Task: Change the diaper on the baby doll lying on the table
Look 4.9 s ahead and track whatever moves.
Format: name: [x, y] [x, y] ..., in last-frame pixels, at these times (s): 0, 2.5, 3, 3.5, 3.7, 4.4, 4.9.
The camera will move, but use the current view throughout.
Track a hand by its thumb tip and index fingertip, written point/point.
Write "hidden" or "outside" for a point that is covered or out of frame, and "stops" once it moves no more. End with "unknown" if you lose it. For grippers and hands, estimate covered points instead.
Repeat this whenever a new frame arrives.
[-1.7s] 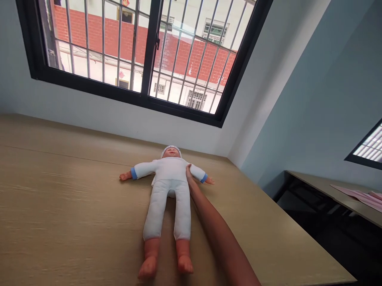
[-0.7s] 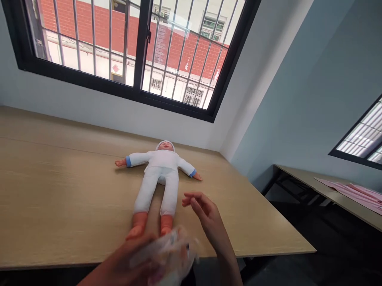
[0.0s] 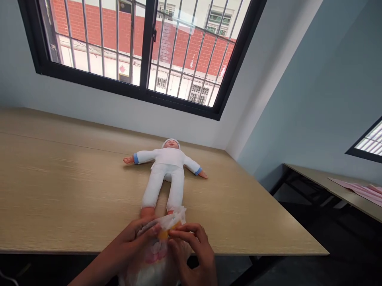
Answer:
baby doll in white suit: [168, 167] [168, 167] [168, 167] [166, 161] [166, 159] [168, 154] [172, 153]
white diaper with orange band: [155, 256] [215, 264] [163, 251] [176, 238] [216, 212] [224, 202] [170, 187]
left hand: [159, 227]/[163, 224] [134, 230]/[130, 240] unknown
right hand: [174, 242]/[171, 236] [251, 257]/[230, 250] [185, 237]/[176, 228] [207, 223]/[200, 221] [259, 166]/[258, 171] [222, 234]/[212, 214] [170, 219]/[159, 199]

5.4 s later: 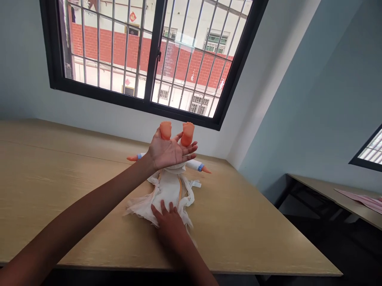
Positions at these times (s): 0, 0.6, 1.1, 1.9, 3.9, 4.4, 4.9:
baby doll in white suit: [174, 165] [173, 167] [171, 174] [168, 174] [171, 177] stops
white diaper with orange band: [166, 196] [167, 201] [166, 202] [166, 202] [165, 213] [174, 182] [175, 175]
left hand: [172, 126]/[187, 133] [176, 144]/[190, 156] [155, 214]/[176, 223] [147, 226]/[158, 233] [151, 205]/[154, 208] [162, 185]/[163, 183] unknown

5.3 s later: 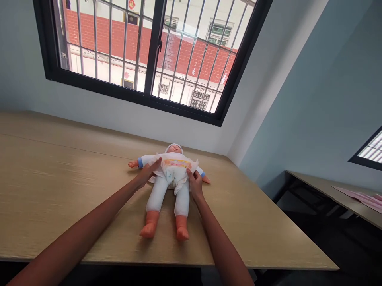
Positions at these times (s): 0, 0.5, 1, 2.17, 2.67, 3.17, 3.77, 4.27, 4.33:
white diaper with orange band: [175, 171] [176, 172] [176, 172] [178, 172] [174, 176] [174, 175] [182, 178] [172, 173] [172, 173]
left hand: [163, 161]/[167, 163] [162, 164]/[161, 166] [165, 166]/[163, 167] [168, 164]/[166, 164] [163, 167]/[162, 169] [160, 172]/[155, 173] [182, 175]/[183, 175] [193, 191]/[190, 191] [192, 191]/[190, 191]
right hand: [188, 169]/[187, 170] [192, 170]/[190, 174] [191, 170]/[190, 176] [190, 169]/[189, 171] [188, 171]/[189, 172] [189, 177]/[191, 177] [195, 195]/[195, 190] [191, 190]/[196, 192] [193, 185]/[197, 189]

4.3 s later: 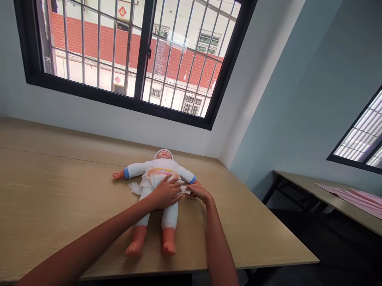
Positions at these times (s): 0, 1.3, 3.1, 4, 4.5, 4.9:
white diaper with orange band: [161, 178] [158, 178] [158, 179] [160, 179] [159, 179] [167, 185]
left hand: [182, 195]/[180, 196] [186, 194]/[187, 185] [188, 195]/[186, 187] [187, 194]/[184, 196] [188, 196]/[186, 192] [178, 176]/[179, 177]
right hand: [183, 190]/[187, 193] [185, 185]/[186, 179] [187, 179]/[191, 180] [176, 174]/[177, 167] [187, 160]/[188, 162] [185, 173]/[186, 175]

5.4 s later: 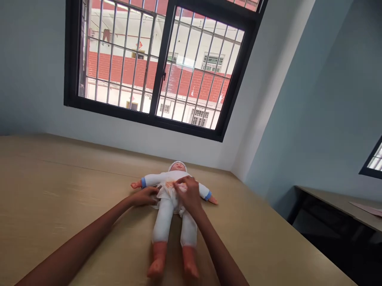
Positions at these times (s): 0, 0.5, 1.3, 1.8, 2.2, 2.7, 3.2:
white diaper with orange band: [174, 195] [183, 193] [186, 192] [185, 192] [185, 193] [189, 196] [173, 193]
left hand: [159, 203]/[160, 199] [158, 191]/[157, 192] [157, 192]/[157, 192] [155, 185]/[157, 180] [155, 177]/[157, 178] [163, 182]/[168, 188] [167, 186]/[171, 184]
right hand: [176, 182]/[177, 184] [157, 192]/[155, 192] [167, 185]/[164, 179] [151, 191]/[156, 188] [161, 182]/[161, 181] [166, 182]/[164, 180] [178, 183]/[178, 186]

